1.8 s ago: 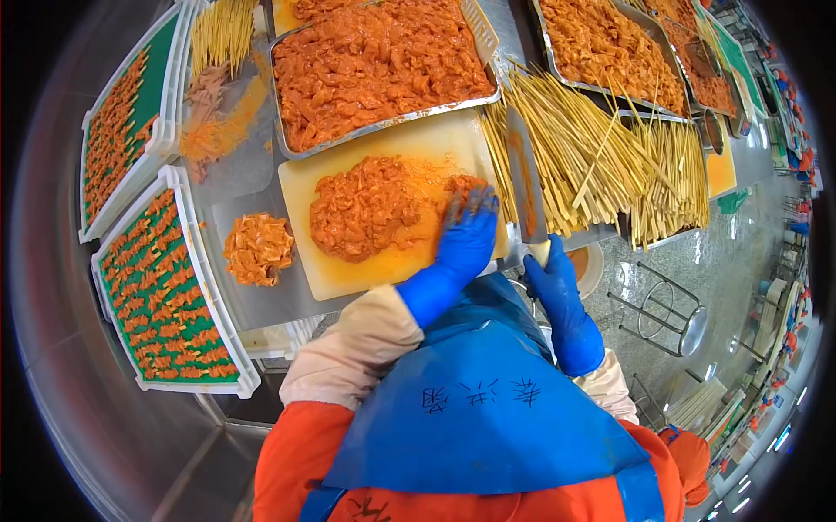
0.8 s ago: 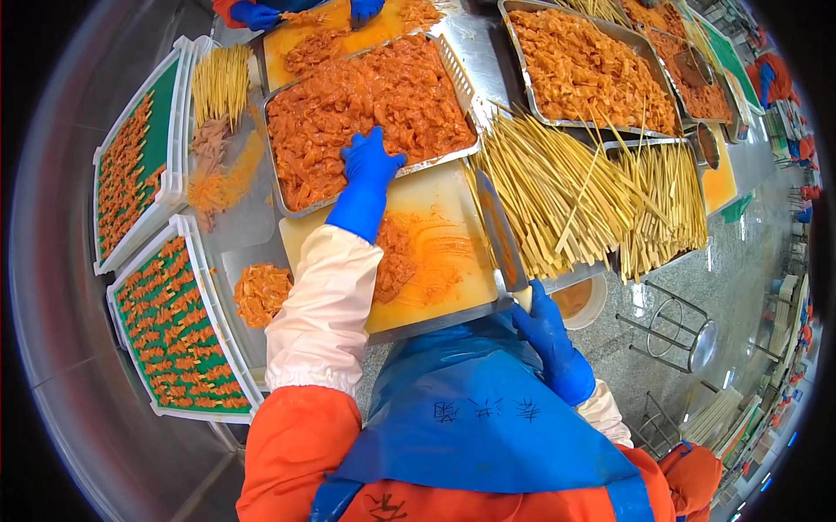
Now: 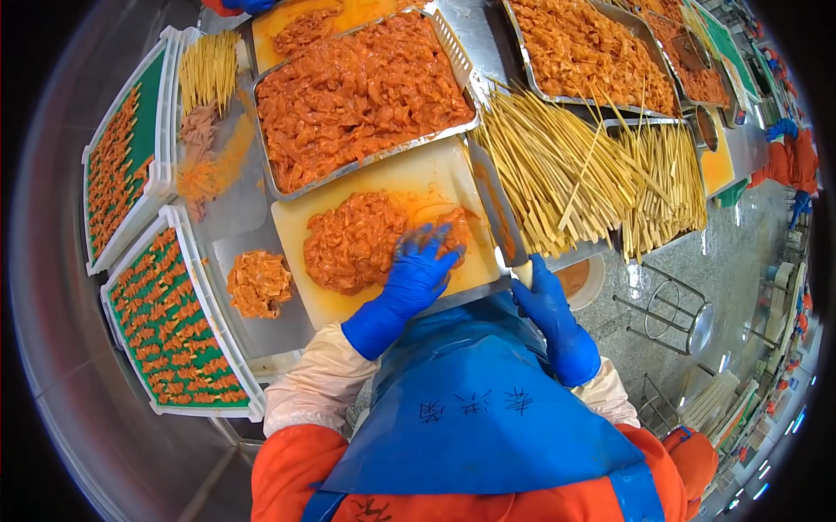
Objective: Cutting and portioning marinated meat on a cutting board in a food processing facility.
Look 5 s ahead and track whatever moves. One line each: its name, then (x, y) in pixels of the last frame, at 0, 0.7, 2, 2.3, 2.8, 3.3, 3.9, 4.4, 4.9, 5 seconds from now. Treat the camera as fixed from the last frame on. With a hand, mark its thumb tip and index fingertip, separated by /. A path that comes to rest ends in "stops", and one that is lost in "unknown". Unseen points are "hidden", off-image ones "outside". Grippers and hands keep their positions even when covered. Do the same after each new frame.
knife with cream handle: (503, 219) (466, 245) (456, 226) (480, 233) (479, 233) (479, 237) (457, 257) (443, 237) (483, 231) (479, 235)
handful of marinated meat: (447, 231) (450, 237) (445, 238) (442, 244) (443, 244) (439, 250) (446, 240) stops
left hand: (456, 269)/(461, 244) (465, 253)/(448, 227) (450, 238)/(440, 219) (441, 233)/(434, 218) (448, 220)/(448, 209) (450, 267)/(439, 237) (457, 267)/(436, 238) (456, 269)/(445, 245) (457, 253)/(441, 226) (453, 254)/(436, 227)
right hand: (520, 285)/(525, 267) (495, 295)/(503, 283) (487, 271)/(489, 258) (501, 289)/(510, 277) (503, 292)/(512, 272) (509, 289)/(518, 274) (490, 306)/(500, 294) (486, 291)/(491, 282) (504, 294)/(514, 279) (502, 298)/(512, 283)

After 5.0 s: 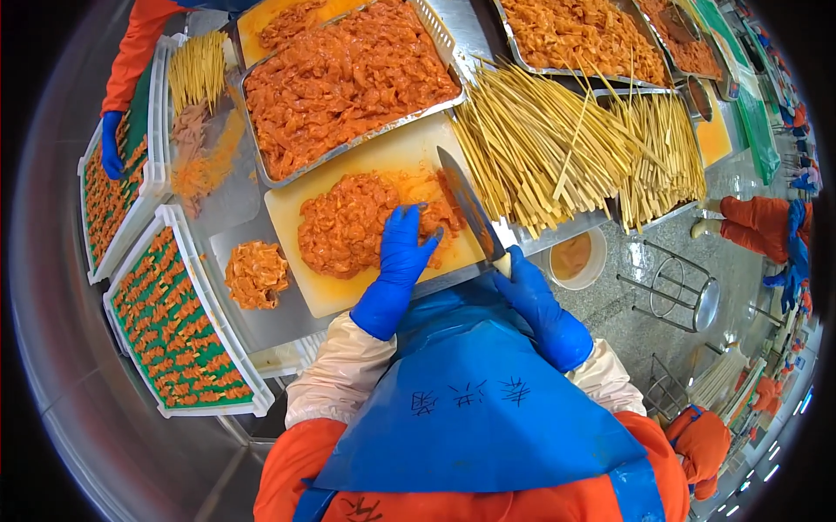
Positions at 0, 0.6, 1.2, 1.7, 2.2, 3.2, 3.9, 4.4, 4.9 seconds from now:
knife with cream handle: (474, 214) (426, 212) (458, 238) (467, 225) (427, 203) (469, 225) (453, 229) (443, 231) (472, 215)
left hand: (448, 234)/(430, 208) (445, 243)/(426, 226) (419, 224)/(411, 211) (435, 226)/(426, 213) (451, 236)/(436, 218) (450, 238)/(444, 210) (425, 231)/(415, 214) (426, 222)/(418, 206) (438, 255)/(444, 245)
right hand: (501, 276)/(511, 261) (468, 258)/(476, 246) (493, 294)/(500, 277) (497, 283)/(508, 266) (473, 252)/(482, 245) (496, 283)/(505, 268) (491, 285)/(500, 270) (482, 273)/(488, 267) (497, 278)/(507, 263)

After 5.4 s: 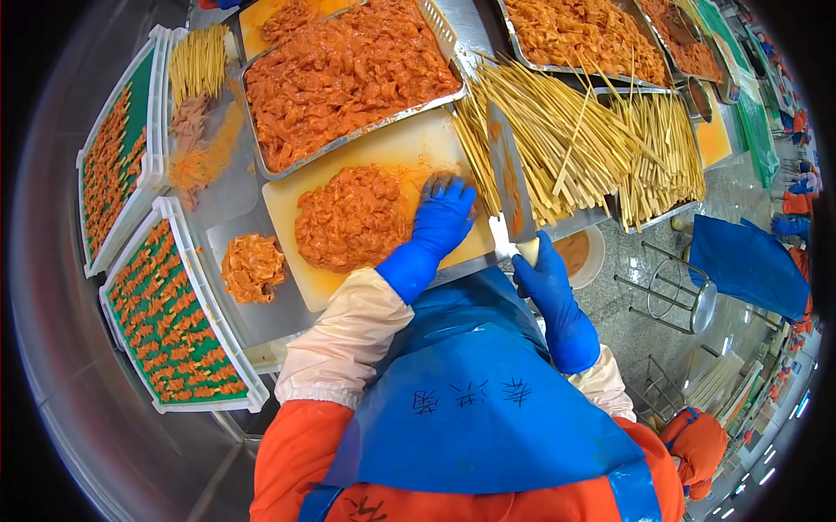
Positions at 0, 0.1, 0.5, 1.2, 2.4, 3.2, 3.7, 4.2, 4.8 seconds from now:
knife with cream handle: (512, 188) (510, 188) (497, 182) (482, 184) (471, 203) (466, 217) (462, 213) (447, 192) (455, 224)
handful of marinated meat: (447, 189) (424, 196) hidden hidden hidden hidden hidden hidden hidden
left hand: (476, 213)/(475, 190) (457, 217)/(454, 201) (433, 247)/(439, 222) (396, 207)/(398, 182) (464, 233)/(443, 196) (460, 221)/(443, 196) (461, 221)/(439, 191) (461, 221)/(448, 198) (453, 235)/(425, 201)
right hand: (522, 260)/(530, 238) (522, 260)/(529, 241) (515, 252)/(522, 230) (511, 247)/(514, 232) (509, 261)/(515, 242) (502, 274)/(512, 258) (497, 267)/(502, 253) (487, 258)/(495, 238) (489, 280)/(500, 264)

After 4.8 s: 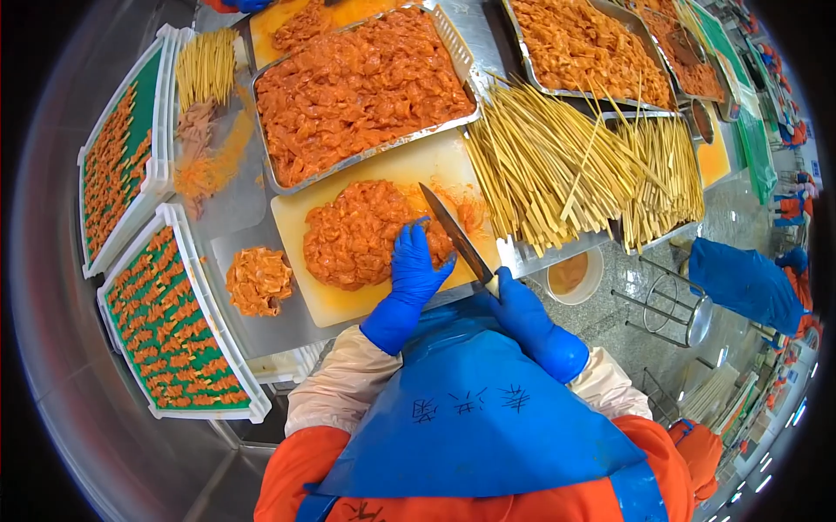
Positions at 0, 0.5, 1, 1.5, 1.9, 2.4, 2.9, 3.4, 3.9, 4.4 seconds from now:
knife with cream handle: (462, 243) (437, 211) (457, 229) (462, 228) (484, 219) (454, 249) (458, 231) (466, 246) (487, 215) (481, 231)
handful of marinated meat: (441, 235) (451, 228) (454, 223) (456, 235) (460, 243) (450, 233) (450, 225) (456, 218) (452, 226) (449, 231)
left hand: (459, 254)/(433, 220) (464, 253)/(453, 234) (459, 245)/(441, 222) (464, 255)/(450, 229) (480, 269)/(473, 245) (460, 267)/(438, 237) (444, 246)/(429, 227) (459, 237)/(441, 216) (454, 243)/(448, 220) (448, 246)/(441, 224)
right hand: (494, 298)/(505, 283) (482, 264)/(488, 256) (495, 283)/(499, 277) (499, 280)/(511, 258) (513, 271)/(519, 254) (488, 295)/(497, 284) (493, 284)/(503, 275) (489, 295)/(502, 282) (507, 277)/(516, 266) (506, 290)/(512, 273)

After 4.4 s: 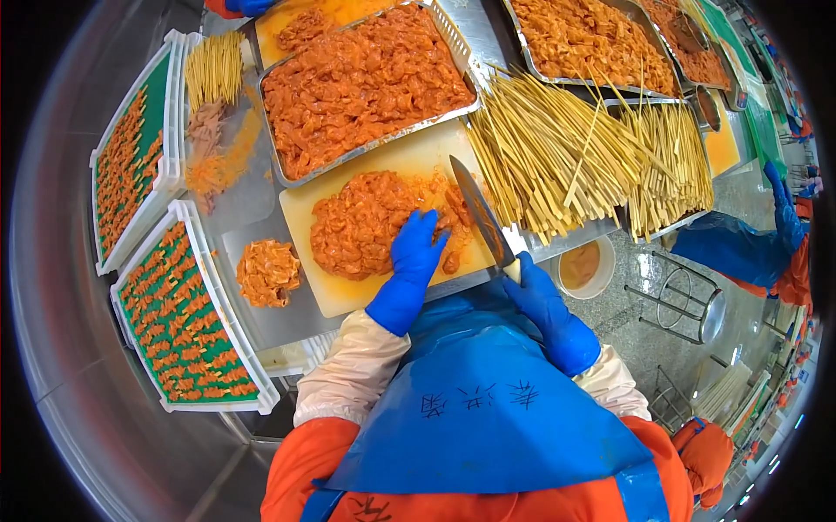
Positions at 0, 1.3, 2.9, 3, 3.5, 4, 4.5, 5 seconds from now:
knife with cream handle: (487, 222) (478, 264) (542, 190) (541, 191) (524, 198) (524, 201) (525, 194) (503, 208)
handful of marinated meat: (455, 222) (455, 210) (458, 198) (446, 198) hidden hidden hidden hidden
handful of marinated meat: hidden hidden hidden hidden hidden (403, 74) (428, 129) (447, 219)
left hand: (455, 237)/(447, 215) (421, 223)/(422, 209) (481, 211)/(480, 198) (473, 210)/(474, 201) (413, 252)/(426, 226) (442, 101)/(432, 68) (442, 146)/(443, 120) (458, 235)/(455, 213)
right hand: (513, 281)/(519, 264) (516, 311)/(523, 292) (545, 265)/(556, 237) (545, 266)/(557, 236) (537, 268)/(544, 248) (539, 269)/(547, 246) (539, 263)/(548, 242) (523, 274)/(527, 252)

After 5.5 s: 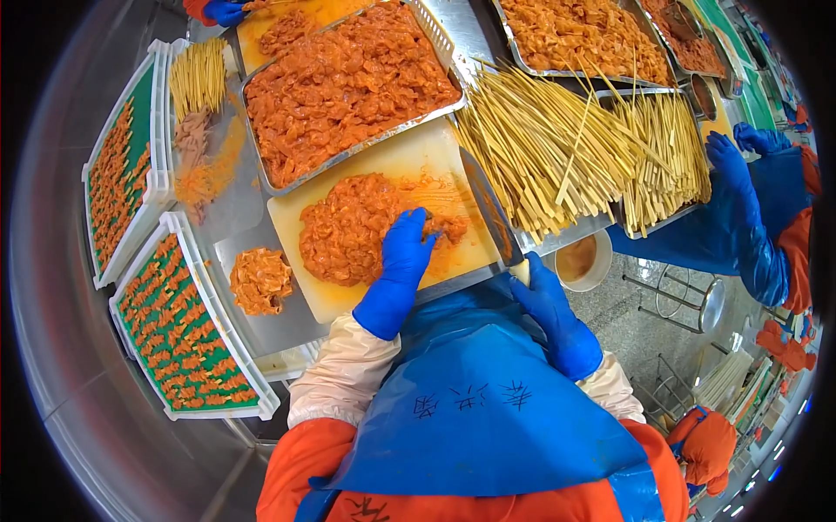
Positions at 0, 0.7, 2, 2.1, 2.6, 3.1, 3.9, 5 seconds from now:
knife with cream handle: (495, 218) (467, 237) (457, 214) (433, 196) (470, 214) (486, 214) (459, 247) (503, 205)
handful of marinated meat: (443, 227) (442, 234) (442, 217) (439, 218) (439, 222) (446, 213) (448, 215) (409, 213)
left hand: (443, 234)/(434, 215) (461, 250)/(440, 214) (458, 234)/(448, 213) (459, 234)/(450, 215) (453, 225)/(445, 212) (454, 214)/(445, 198) (444, 244)/(433, 230) (435, 228)/(433, 215)
right hand: (516, 283)/(524, 265) (501, 291)/(509, 275) (490, 266)/(492, 257) (473, 249)/(477, 240) (498, 266)/(505, 248) (508, 276)/(513, 257) (498, 298)/(508, 283) (520, 276)/(524, 255)

